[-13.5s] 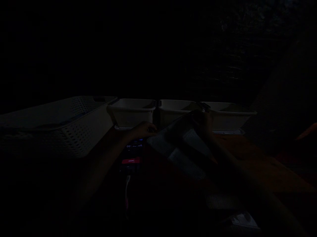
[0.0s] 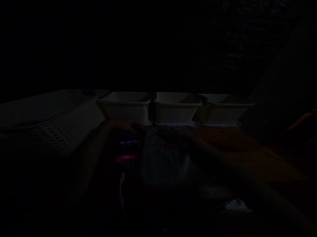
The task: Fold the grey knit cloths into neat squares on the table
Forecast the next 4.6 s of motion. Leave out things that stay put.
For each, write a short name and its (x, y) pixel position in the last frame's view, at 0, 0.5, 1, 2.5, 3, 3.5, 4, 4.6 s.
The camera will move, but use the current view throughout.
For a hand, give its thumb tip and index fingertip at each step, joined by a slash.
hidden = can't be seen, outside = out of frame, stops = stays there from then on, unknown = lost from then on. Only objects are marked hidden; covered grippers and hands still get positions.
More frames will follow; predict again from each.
left hand: (136, 133)/(145, 131) (138, 135)/(145, 132) (137, 134)/(145, 132) (141, 133)/(147, 132) stops

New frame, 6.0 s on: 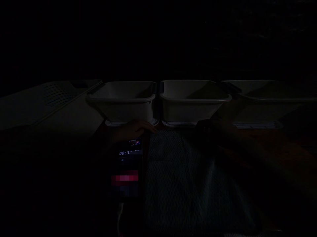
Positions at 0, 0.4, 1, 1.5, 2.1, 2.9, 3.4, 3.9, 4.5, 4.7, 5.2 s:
left hand: (146, 131)/(156, 133) (145, 130)/(155, 133) (147, 132)/(156, 134) (148, 131)/(156, 134) (146, 138)/(154, 148) (146, 137)/(154, 147) (147, 138)/(154, 146) (150, 137)/(155, 144) stops

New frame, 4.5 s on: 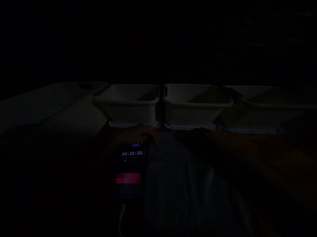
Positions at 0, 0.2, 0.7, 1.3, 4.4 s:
left hand: (152, 138)/(157, 145) (152, 138)/(157, 145) (151, 138)/(157, 144) (156, 139)/(162, 140) (151, 134)/(159, 138)
right hand: (194, 142)/(190, 138) (194, 141)/(188, 137) (191, 141)/(185, 137) (182, 152)/(174, 138) (205, 136)/(199, 132)

